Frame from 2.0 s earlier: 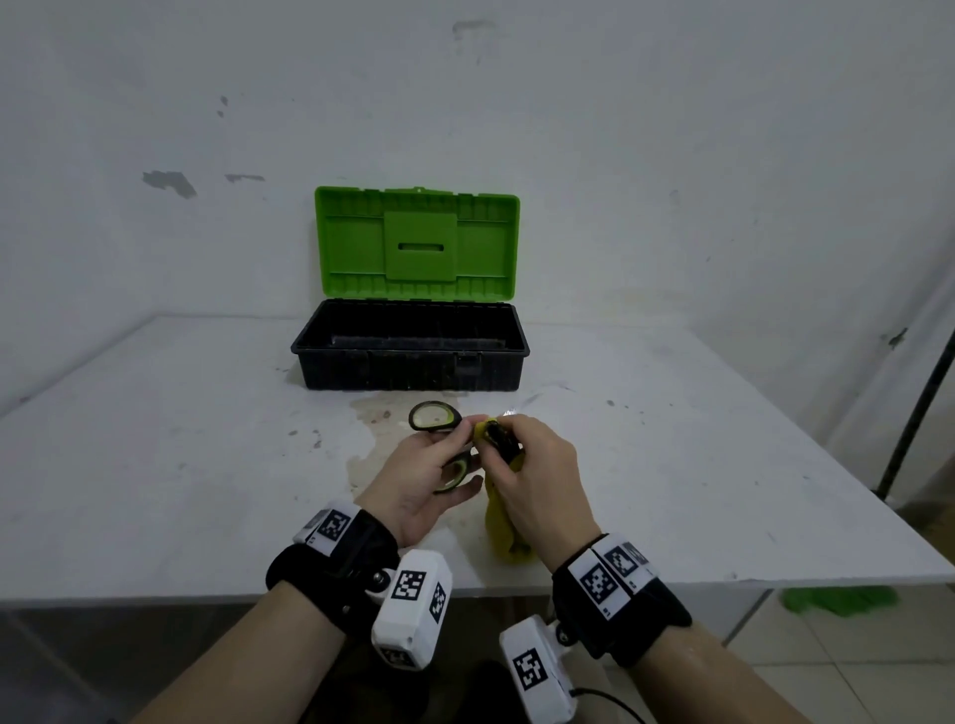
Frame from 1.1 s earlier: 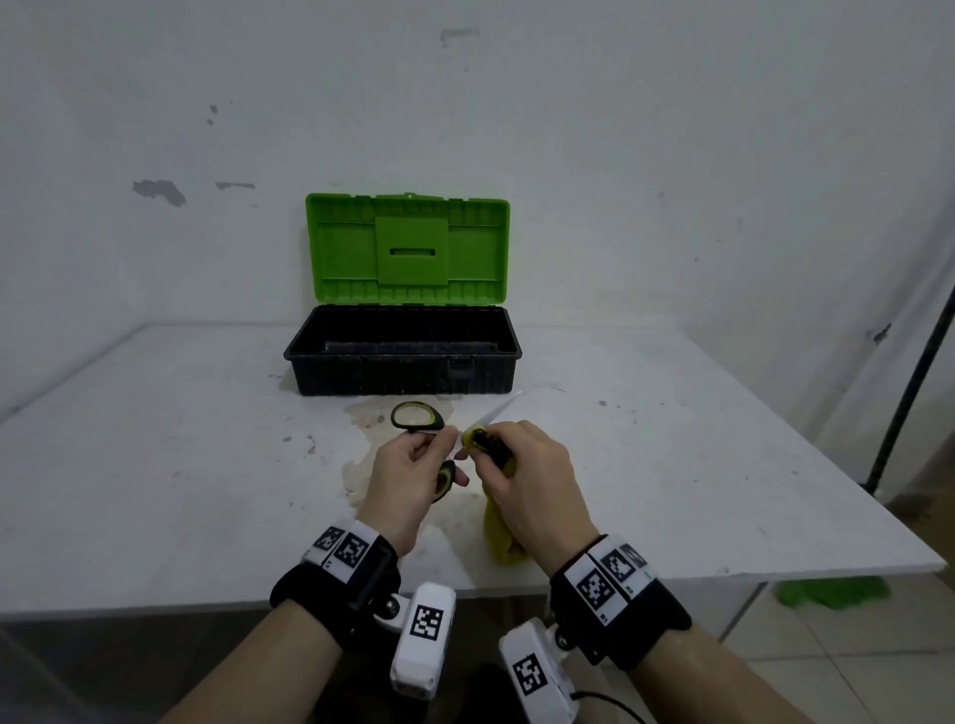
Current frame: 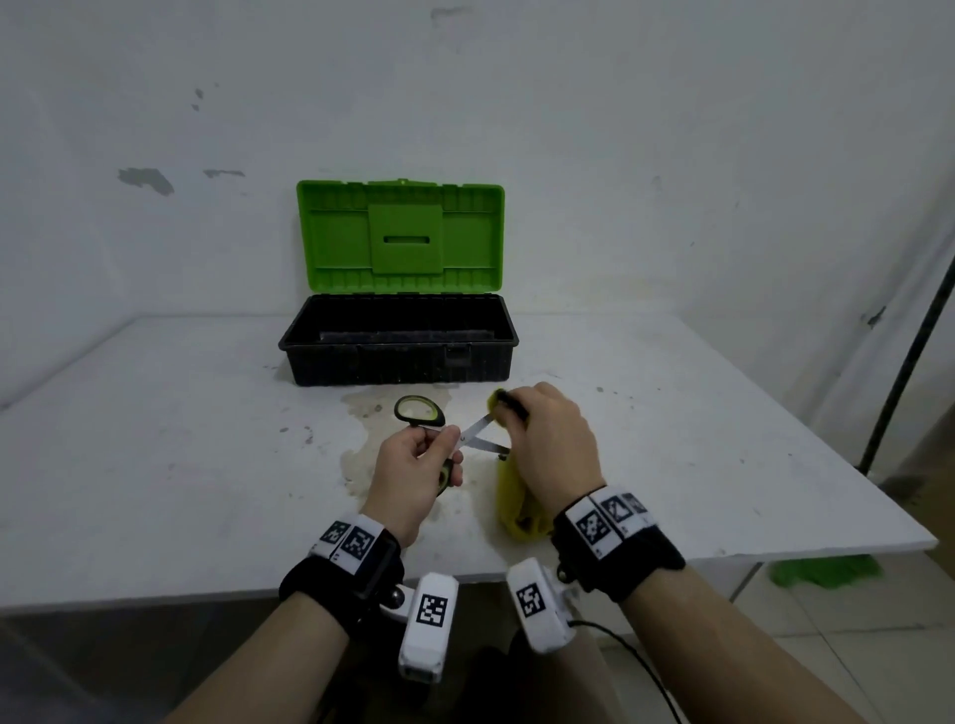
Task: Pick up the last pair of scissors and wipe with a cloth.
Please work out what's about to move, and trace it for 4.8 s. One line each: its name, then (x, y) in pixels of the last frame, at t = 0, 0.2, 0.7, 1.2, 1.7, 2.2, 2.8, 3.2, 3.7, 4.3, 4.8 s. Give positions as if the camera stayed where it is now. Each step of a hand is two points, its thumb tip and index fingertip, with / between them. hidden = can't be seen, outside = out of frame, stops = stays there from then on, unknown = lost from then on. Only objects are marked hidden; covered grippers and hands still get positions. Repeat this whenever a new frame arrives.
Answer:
yellow cloth with black trim: (515, 491) (519, 487) (515, 491) (513, 493) (511, 497) (491, 519) (488, 523) (505, 509) (505, 512) (506, 510) (512, 503)
left hand: (451, 426)/(457, 444) (450, 424)/(456, 440) (450, 422)/(458, 437) (454, 423)/(463, 440) (456, 426)/(464, 445) (446, 424)/(459, 449) (447, 426)/(466, 437) (463, 445)/(476, 439) (454, 436)/(465, 434) (461, 440)/(469, 429) (449, 439)/(451, 441)
right hand: (500, 398)/(501, 406) (506, 394)/(503, 397) (498, 402)/(495, 405) (499, 416)/(497, 423) (497, 404)/(497, 415) (466, 437)/(464, 442) (457, 447)/(453, 445) (474, 423)/(471, 420) (479, 424)/(478, 424) (485, 434)/(483, 431) (501, 435)/(504, 433)

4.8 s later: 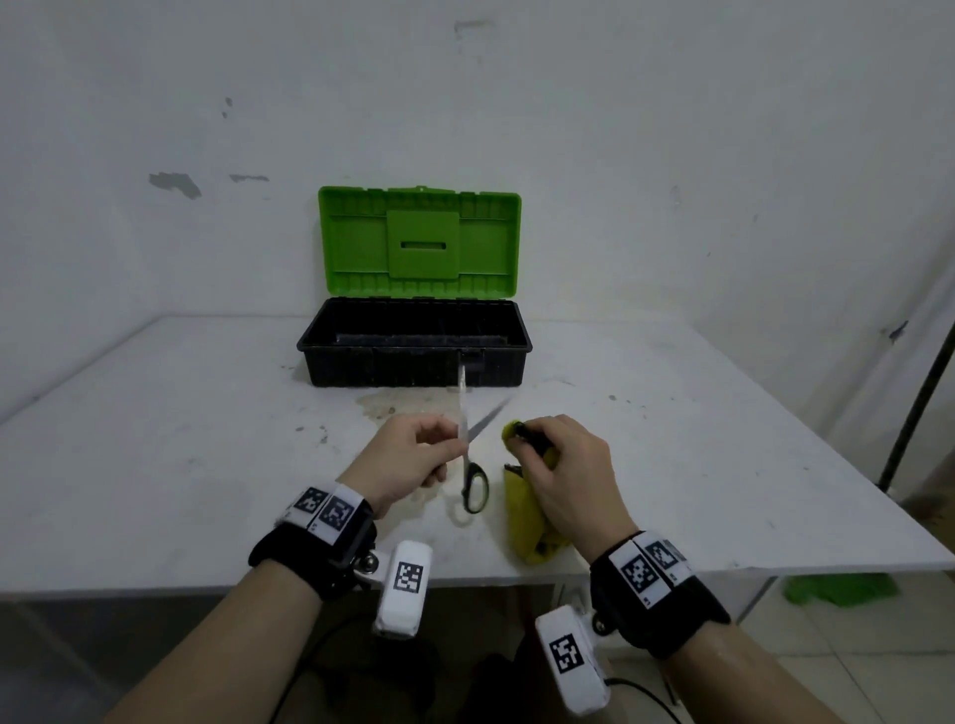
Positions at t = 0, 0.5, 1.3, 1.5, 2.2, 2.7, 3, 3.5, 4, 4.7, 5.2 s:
scissors with black and green handles: (466, 446) (477, 451) (469, 454) (476, 456) (469, 456) (480, 460) (486, 464) (482, 465) (477, 490) (489, 491) (491, 494)
yellow cloth with black trim: (524, 508) (514, 528) (529, 498) (519, 507) (534, 490) (522, 501) (521, 500) (516, 513) (528, 520) (531, 513) (535, 505)
left hand: (462, 443)/(464, 444) (476, 447)/(477, 452) (466, 456)/(468, 458) (471, 459)/(473, 461) (463, 460)/(466, 462) (474, 464)/(474, 465) (481, 466)/(478, 472) (476, 466)/(476, 470) (473, 485)/(474, 481) (486, 494)/(482, 493) (487, 496)/(484, 496)
right hand: (514, 440)/(516, 438) (492, 450)/(490, 438) (520, 413)/(520, 418) (502, 427)/(504, 437) (530, 410)/(530, 431) (525, 432)/(522, 420) (521, 434)/(517, 436) (498, 460)/(502, 452) (492, 467)/(482, 460) (501, 445)/(497, 447) (511, 426)/(511, 429)

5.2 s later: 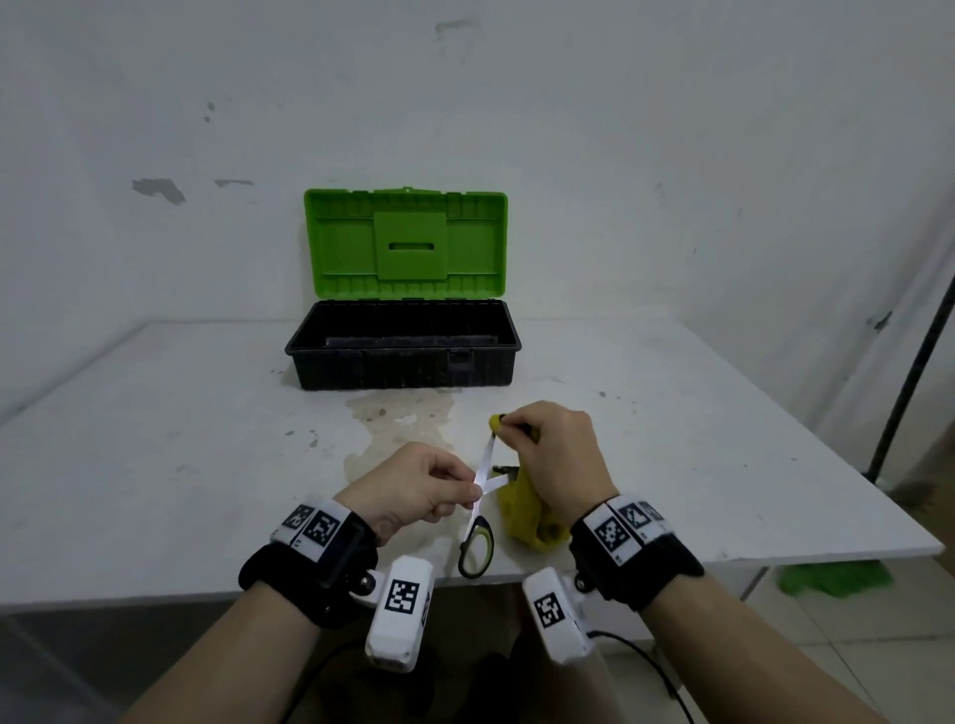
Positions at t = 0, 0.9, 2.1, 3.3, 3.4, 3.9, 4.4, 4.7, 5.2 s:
scissors with black and green handles: (480, 493) (475, 491) (463, 457) (462, 455) (462, 452) (460, 429) (477, 413) (484, 403) (488, 380)
yellow cloth with black trim: (524, 503) (518, 503) (506, 539) (506, 533) (506, 533) (547, 477) (573, 464) (599, 425) (599, 425)
left hand: (477, 495)/(474, 495) (470, 493)/(470, 495) (458, 460)/(460, 461) (461, 447)/(456, 456) (459, 442)/(456, 452) (451, 418)/(457, 428) (469, 400)/(474, 410) (475, 396)/(482, 405) (444, 411)/(453, 407)
right hand: (499, 425)/(499, 428) (497, 425)/(494, 431) (460, 475)/(460, 481) (455, 494)/(447, 495) (465, 463)/(456, 462) (531, 400)/(529, 397) (556, 406)/(556, 406) (514, 414)/(509, 428) (505, 412)/(508, 423)

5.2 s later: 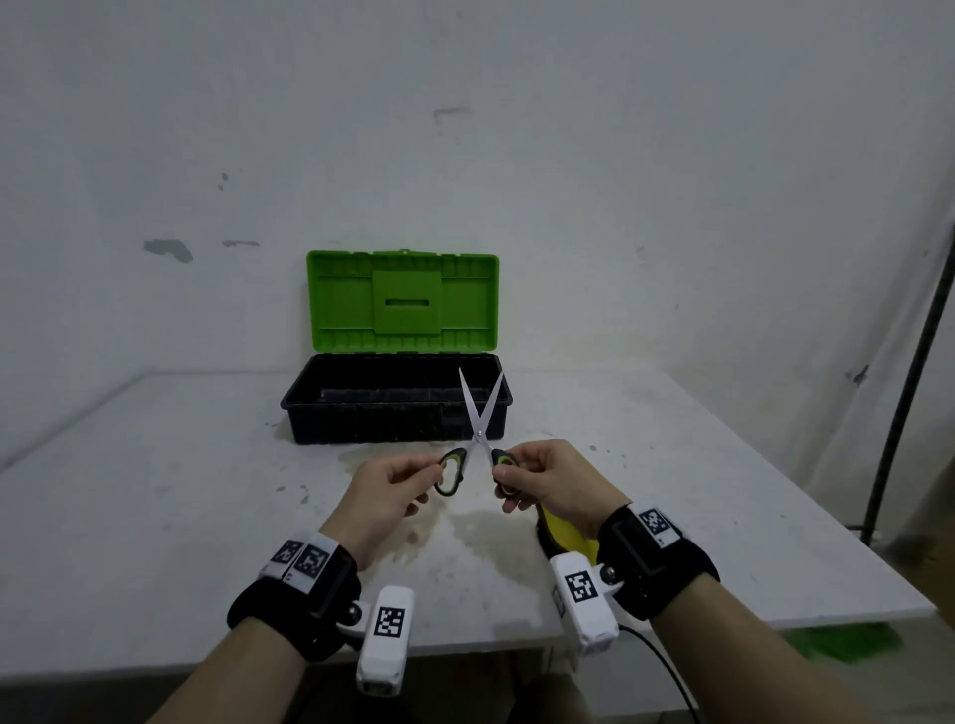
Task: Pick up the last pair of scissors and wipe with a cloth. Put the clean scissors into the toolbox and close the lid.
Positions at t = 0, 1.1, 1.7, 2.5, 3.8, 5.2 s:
scissors with black and green handles: (479, 437) (438, 370) (345, 382) hidden hidden hidden
green toolbox lid: (404, 302) (404, 302) (404, 302) (404, 302) (400, 310) (402, 363)
left hand: (436, 468)/(445, 464) (387, 384)/(365, 367) (290, 395)/(296, 394) (291, 390)/(294, 386) (280, 289)/(295, 300) (301, 396)/(292, 383)
right hand: (496, 470)/(499, 480) (434, 393)/(457, 415) (338, 393)/(365, 389) (334, 380)/(355, 390) (513, 284)/(498, 309) (487, 390)/(500, 376)

